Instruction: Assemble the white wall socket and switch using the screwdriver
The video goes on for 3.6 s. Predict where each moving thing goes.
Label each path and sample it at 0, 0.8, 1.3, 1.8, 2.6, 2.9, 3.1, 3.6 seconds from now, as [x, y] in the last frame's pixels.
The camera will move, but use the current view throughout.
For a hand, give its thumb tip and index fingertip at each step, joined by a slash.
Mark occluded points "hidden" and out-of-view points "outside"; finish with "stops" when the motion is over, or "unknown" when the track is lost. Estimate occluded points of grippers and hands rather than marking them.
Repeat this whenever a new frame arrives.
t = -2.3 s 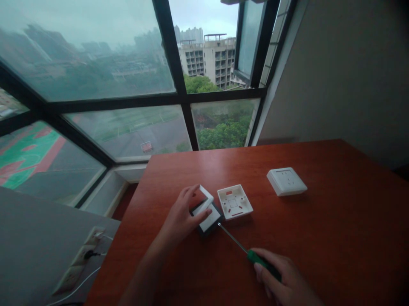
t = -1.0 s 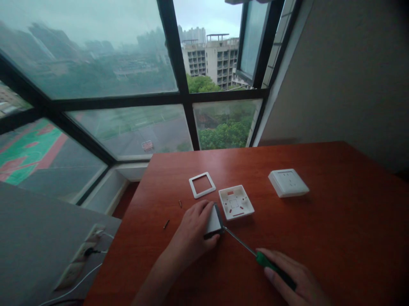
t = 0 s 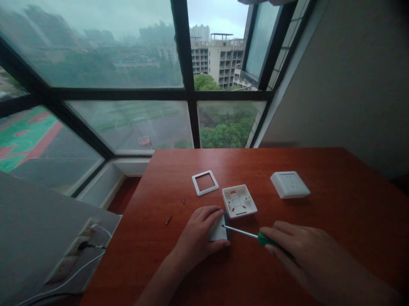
green-handled screwdriver: [262, 239] [262, 230] [255, 219] [261, 226] [264, 240] stops
white rocker cover: [220, 229] [222, 228] [221, 228] [220, 228] [202, 184] stops
left hand: [227, 245]/[225, 213] [230, 246]/[225, 213] [228, 244]/[224, 213] [227, 244]/[224, 212] [201, 191]/[208, 175] [201, 199]/[203, 185] [215, 225]/[203, 207] [210, 228]/[207, 209]
right hand: [270, 245]/[260, 243] [272, 234]/[270, 240] [261, 217]/[268, 227] [264, 228]/[273, 242] [269, 241]/[261, 239] [270, 245]/[262, 239] stops

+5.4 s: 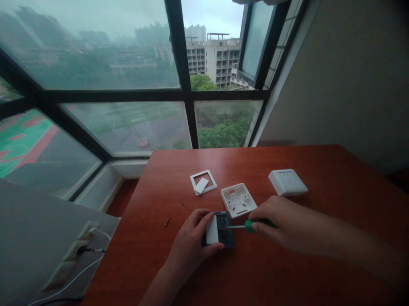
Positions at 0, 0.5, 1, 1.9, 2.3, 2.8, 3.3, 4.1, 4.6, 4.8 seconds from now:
green-handled screwdriver: [249, 225] [256, 232] [256, 230] [263, 238] [264, 240] [265, 221] [263, 201] [250, 201] stops
dark switch module: [219, 230] [219, 230] [219, 230] [217, 233] [217, 233] [217, 233] [217, 233] [207, 221] [233, 208] [233, 208]
white rocker cover: [212, 230] [212, 230] [212, 230] [203, 184] [201, 169] stops
white mounting box: [238, 200] [238, 200] [238, 200] [238, 200] [238, 200] [238, 200] [238, 200] [234, 206] [236, 210] [236, 209]
left hand: [219, 246]/[215, 215] [220, 245]/[215, 215] [221, 245]/[216, 215] [205, 194]/[209, 177] [194, 186]/[201, 174] [173, 215]/[176, 203] [206, 252]/[207, 217] [206, 236]/[206, 205] [233, 222]/[235, 194] [232, 223]/[233, 195]
right hand: [253, 226]/[258, 238] [261, 234]/[254, 235] [257, 228]/[258, 240] [268, 238]/[259, 240] [269, 239]/[260, 237] [271, 227]/[260, 222] [261, 205]/[259, 202] [246, 205]/[245, 200] [250, 206]/[245, 203] [250, 205]/[244, 203]

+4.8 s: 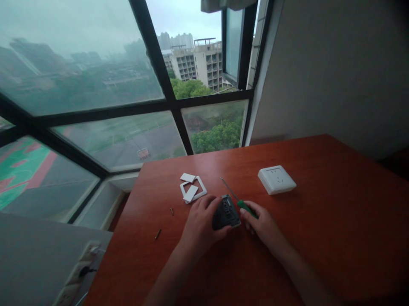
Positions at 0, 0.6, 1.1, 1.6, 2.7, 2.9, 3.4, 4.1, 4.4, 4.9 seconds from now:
left hand: [225, 229]/[223, 200] [226, 231]/[224, 203] [224, 230]/[222, 202] [215, 230]/[212, 201] [219, 238]/[212, 202] [218, 237]/[211, 201] [220, 239]/[211, 202] [221, 239]/[211, 203] [221, 240]/[211, 203] [219, 236]/[213, 203]
right hand: [241, 209]/[236, 207] [239, 212]/[235, 207] [238, 214]/[235, 208] [237, 215]/[234, 208] [237, 216]/[235, 208] [237, 216]/[235, 208] [237, 216]/[234, 208] [237, 227]/[233, 206] stops

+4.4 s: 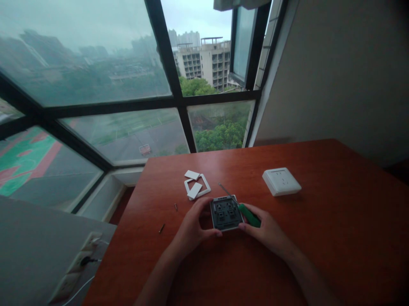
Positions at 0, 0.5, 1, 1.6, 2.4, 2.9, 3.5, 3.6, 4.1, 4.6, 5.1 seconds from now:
small metal screw: [162, 229] [162, 229] [162, 229] [162, 229] [162, 229] [162, 229] [162, 229] [163, 228] [172, 225] [180, 223] [230, 213]
left hand: [223, 237]/[215, 200] [221, 234]/[216, 201] [224, 229]/[225, 203] [224, 229]/[229, 206] [222, 227]/[228, 210] [222, 228]/[229, 209] [214, 224]/[217, 203] [196, 217]/[199, 201] [160, 228]/[163, 228] [179, 227]/[183, 227] [228, 215]/[228, 215]
right hand: [240, 225]/[236, 206] [240, 225]/[235, 205] [242, 219]/[236, 205] [239, 229]/[234, 205] [238, 229]/[233, 205] [239, 228]/[233, 205] [246, 217]/[242, 203] [249, 213]/[244, 204] [248, 211]/[244, 206] [248, 211]/[244, 207] [243, 214]/[241, 206]

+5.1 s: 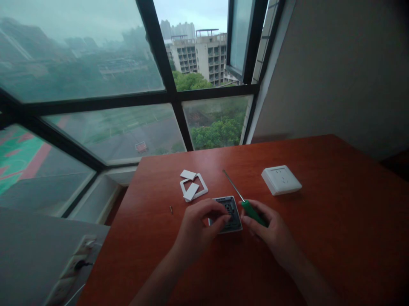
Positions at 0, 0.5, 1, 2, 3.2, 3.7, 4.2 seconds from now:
green-handled screwdriver: [246, 206] [240, 204] [259, 204] [261, 215] [261, 218] [275, 199] [265, 201]
small metal screw: [229, 217] [236, 215] [230, 208] hidden hidden [235, 211] [235, 211]
left hand: [227, 218]/[227, 218] [231, 219]/[238, 214] [226, 209]/[229, 208] [229, 210]/[233, 211] [232, 211]/[234, 213] [221, 221]/[219, 198] [224, 237]/[219, 198]
right hand: [243, 216]/[240, 207] [238, 216]/[233, 203] [261, 215]/[255, 203] [263, 222]/[257, 213] [264, 225]/[257, 216] [293, 213]/[280, 198] [269, 196]/[274, 197]

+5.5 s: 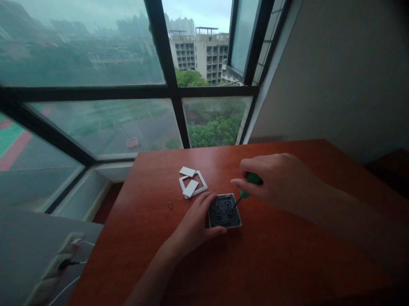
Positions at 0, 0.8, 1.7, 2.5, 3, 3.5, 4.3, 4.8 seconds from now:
right hand: [237, 183]/[251, 183] [239, 185]/[248, 184] [248, 188]/[249, 185] [253, 188]/[244, 179] [248, 188]/[250, 180] [243, 188]/[251, 184] [251, 191]/[247, 186] [246, 188]/[244, 179]

